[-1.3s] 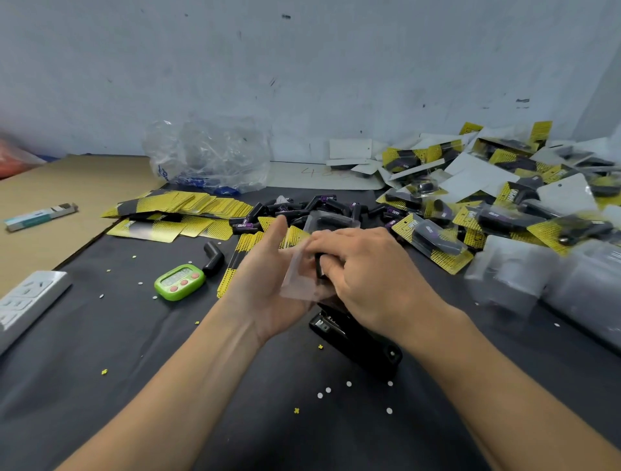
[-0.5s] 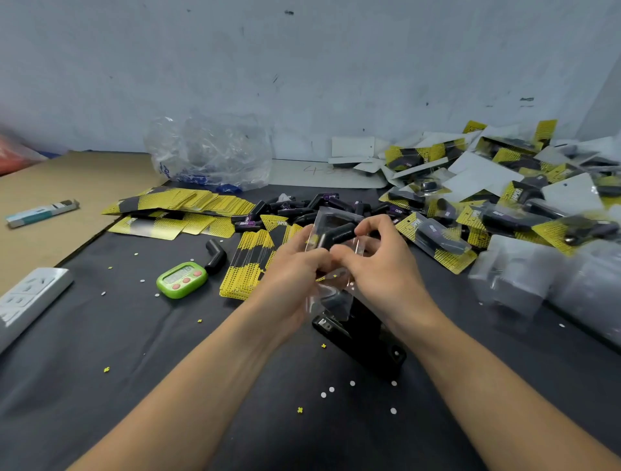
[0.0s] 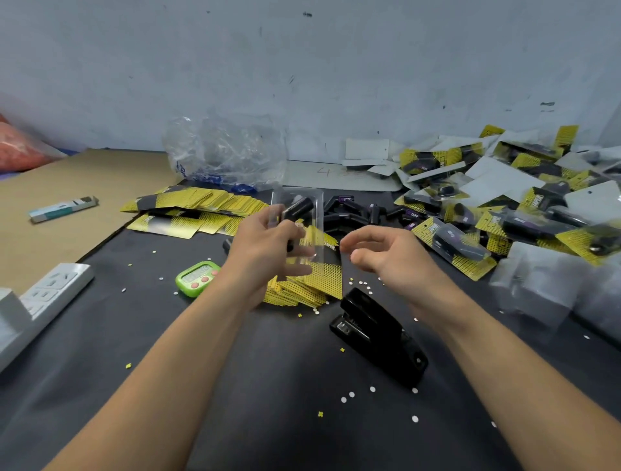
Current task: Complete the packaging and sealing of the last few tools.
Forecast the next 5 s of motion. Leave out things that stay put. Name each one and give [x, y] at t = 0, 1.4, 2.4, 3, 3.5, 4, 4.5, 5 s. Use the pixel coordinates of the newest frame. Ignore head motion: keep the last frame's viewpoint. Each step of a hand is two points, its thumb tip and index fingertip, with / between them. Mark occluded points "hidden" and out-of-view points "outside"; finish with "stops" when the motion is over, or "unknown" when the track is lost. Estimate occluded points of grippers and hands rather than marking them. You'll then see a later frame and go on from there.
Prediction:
clear plastic blister shell: [297, 223] [325, 226] [347, 233] [329, 231] [311, 226] [299, 223] [320, 218] [331, 223]
black angled tool with purple label: [294, 214] [318, 226] [336, 214] [313, 216] [295, 222] [281, 215] [312, 210] [319, 224]
yellow backing card with white back: [323, 267] [358, 321] [363, 376] [354, 359] [351, 326] [375, 319] [379, 307] [381, 310]
left hand: [292, 233]/[300, 211] [320, 247]/[327, 222] [347, 242]/[346, 209] [325, 233]/[335, 217] [317, 236]/[320, 225] [299, 228]/[302, 217] [330, 233]/[330, 220] [321, 251]/[334, 238]
right hand: [350, 257]/[340, 247] [360, 256]/[365, 226] [333, 301]/[341, 308] [331, 289]/[354, 308] [343, 255]/[343, 269] [349, 281]/[352, 293] [364, 267]/[359, 278] [371, 273]/[375, 287]

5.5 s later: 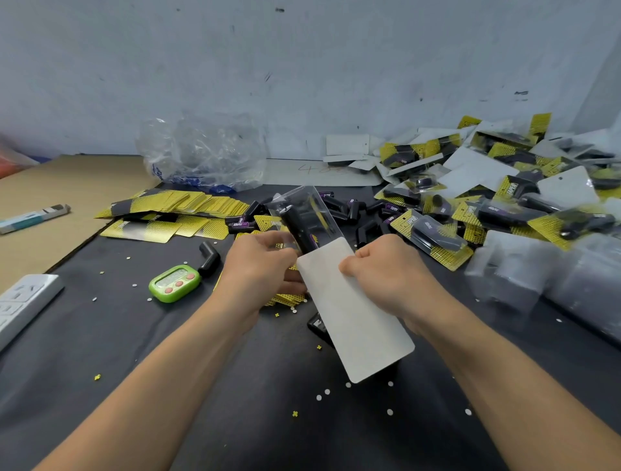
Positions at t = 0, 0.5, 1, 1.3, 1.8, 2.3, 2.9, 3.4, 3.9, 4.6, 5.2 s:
clear plastic blister shell: [307, 223] [304, 225] [298, 224] [299, 226] [309, 219] [291, 237] [289, 239] [296, 236] [296, 253] hidden hidden
black angled tool with purple label: [295, 225] [294, 229] [288, 233] [290, 234] [297, 221] [293, 234] [289, 249] hidden hidden hidden hidden
yellow backing card with white back: [354, 309] [353, 306] [347, 310] [347, 308] [340, 299] [346, 310] [342, 316] [346, 307] [345, 316] [338, 301] [340, 258]
left hand: [291, 256]/[306, 241] [290, 252]/[291, 245] [284, 263]/[287, 252] [289, 271]/[285, 247] [305, 267]/[294, 229] [284, 222]/[293, 214] [297, 239]/[282, 211] [301, 236]/[298, 224] [299, 252]/[280, 224] [315, 257]/[321, 257] [303, 246]/[305, 236]
right hand: [347, 265]/[362, 276] [342, 258]/[358, 280] [336, 261]/[358, 278] [338, 257]/[365, 281] [328, 251]/[341, 281] [316, 259]/[322, 291] [313, 268]/[354, 301] [317, 263]/[332, 293] [308, 273]/[331, 302] [307, 254]/[370, 279] [364, 250]/[376, 244]

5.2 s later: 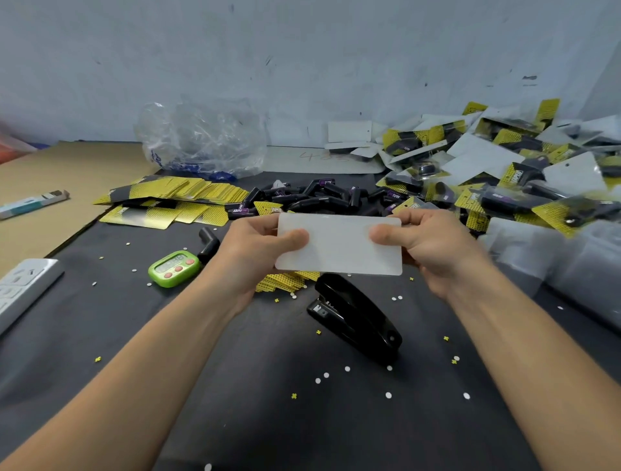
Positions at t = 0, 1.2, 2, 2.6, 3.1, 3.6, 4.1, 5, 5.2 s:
clear plastic blister shell: hidden hidden [298, 220] [274, 216] [279, 213] [289, 210] [296, 217] [297, 218] [291, 226]
black angled tool with purple label: hidden hidden [301, 203] [279, 208] [281, 203] [288, 201] [296, 208] [297, 209] [294, 214]
yellow backing card with white back: [340, 244] [326, 231] [296, 216] [273, 214] [277, 211] [289, 210] [295, 217] [297, 219] [291, 227]
black stapler: [355, 318] [355, 318] [355, 318] [349, 324] [339, 306] [319, 283] [319, 287] [329, 303] [329, 302]
left hand: [303, 231]/[305, 221] [275, 220]/[272, 218] [301, 240]/[308, 228] [277, 247]/[279, 222] [281, 239]/[280, 215] [285, 233]/[288, 212] [291, 240]/[292, 222] [292, 239]/[294, 218] [289, 236]/[283, 220]
right hand: [364, 235]/[377, 229] [363, 240]/[361, 242] [320, 252]/[329, 253] [313, 284]/[346, 309] [303, 296]/[329, 293] [306, 288]/[308, 266] [302, 284]/[303, 262] [300, 274]/[303, 265] [301, 272]/[302, 283]

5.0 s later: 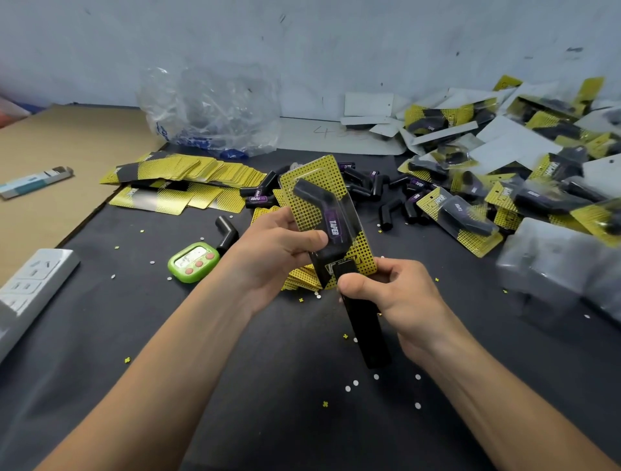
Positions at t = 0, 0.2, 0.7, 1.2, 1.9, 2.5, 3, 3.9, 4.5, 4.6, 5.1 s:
clear plastic blister shell: [327, 219] [320, 227] [341, 231] hidden hidden hidden hidden hidden hidden hidden hidden
black angled tool with purple label: [328, 210] [323, 214] [343, 213] hidden hidden hidden hidden hidden hidden hidden hidden
yellow backing card with white back: [327, 220] [320, 228] [341, 231] hidden hidden hidden hidden hidden hidden hidden hidden
black stapler: [363, 316] [362, 314] [377, 337] stops
packaged tool on yellow card: [460, 220] [460, 220] [460, 220] [460, 220] [460, 220] [460, 220] [446, 213] [421, 217] stops
clear plastic blister shell: hidden hidden hidden hidden hidden hidden hidden [497, 259] [382, 234] [367, 244] [366, 242]
clear plastic blister shell: hidden hidden hidden hidden hidden hidden hidden hidden [389, 236] [373, 246] [375, 243]
black angled tool with purple label: hidden hidden hidden hidden hidden [371, 225] [393, 260] stops
left hand: [322, 244]/[323, 218] [319, 240]/[310, 218] [334, 243]/[334, 222] [311, 242]/[319, 225] [325, 251]/[315, 234] [308, 247]/[309, 243] [322, 257]/[320, 229] [342, 248]/[338, 215] [365, 226]/[361, 220] [360, 234]/[350, 231] [365, 257]/[363, 214]
right hand: [333, 284]/[336, 275] [337, 286]/[334, 292] [341, 268]/[341, 272] [413, 210]/[403, 217] [370, 209]/[397, 170] [373, 237]/[361, 212] [424, 255]/[431, 226] [489, 289]/[483, 242] [411, 246]/[414, 232] [385, 260]/[392, 251] [374, 289]/[369, 272]

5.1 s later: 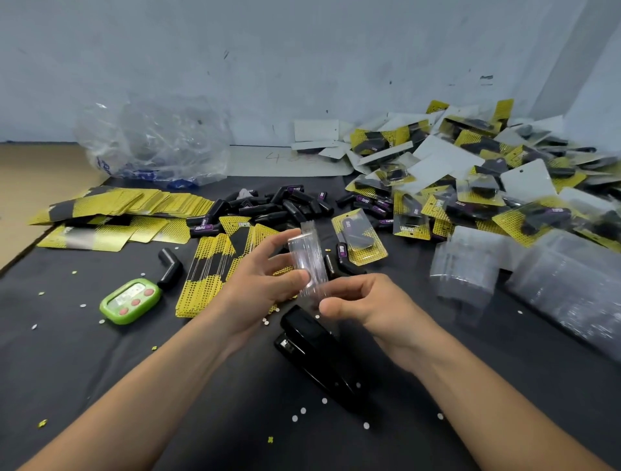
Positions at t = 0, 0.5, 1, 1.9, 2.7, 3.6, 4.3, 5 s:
clear plastic blister shell: [307, 262] [292, 259] [253, 250] [259, 262] [269, 281] [215, 248] [224, 234] [250, 237]
clear plastic blister shell: [313, 262] [407, 222] [420, 253] stops
black angled tool with purple label: [341, 277] [341, 277] [336, 274] [302, 242] [273, 268] [205, 236] [215, 225] [243, 228]
yellow backing card with white back: hidden hidden hidden hidden hidden [268, 264] [297, 254] [341, 293]
left hand: [307, 278]/[302, 234] [283, 254]/[279, 223] [242, 229]/[261, 225] [271, 244]/[291, 245] [281, 242]/[306, 248] [201, 268]/[224, 228] [222, 265]/[225, 215] [253, 259]/[246, 235]
right hand: [317, 309]/[313, 292] [426, 247]/[421, 226] [345, 285]/[341, 268] [309, 239]/[323, 240] [282, 266]/[273, 253] [277, 298]/[264, 259] [339, 227]/[323, 215] [346, 291]/[344, 273]

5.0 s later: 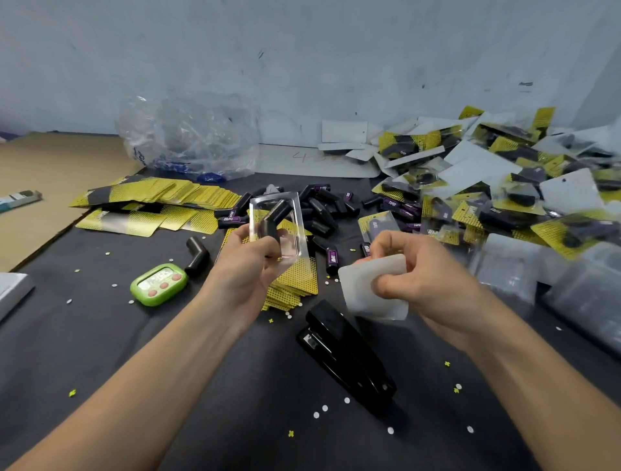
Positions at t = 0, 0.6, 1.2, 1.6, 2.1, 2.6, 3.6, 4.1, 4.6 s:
clear plastic blister shell: [278, 229] [287, 225] [284, 225] [279, 224] [286, 222] [305, 219] [307, 225] [312, 225] [309, 220]
black angled tool with purple label: [273, 219] [278, 208] [271, 203] [266, 206] [275, 211] [301, 224] [299, 230] [308, 235] [304, 231]
yellow backing card with white back: [374, 288] [372, 282] [360, 359] [352, 359] [343, 343] [368, 319] [373, 320] [368, 318] [357, 322]
left hand: [281, 251]/[275, 227] [288, 242]/[268, 238] [285, 236]/[269, 223] [282, 241]/[259, 241] [294, 249]/[271, 249] [307, 254]/[298, 255] [299, 265]/[299, 253] [308, 271]/[307, 259] [303, 271]/[288, 219]
right hand: [377, 288]/[376, 269] [362, 237]/[361, 243] [319, 308]/[319, 319] [314, 307]/[320, 326] [319, 286]/[312, 295] [349, 275]/[343, 278] [352, 275]/[353, 286] [358, 264]/[372, 286] [346, 259]/[373, 295]

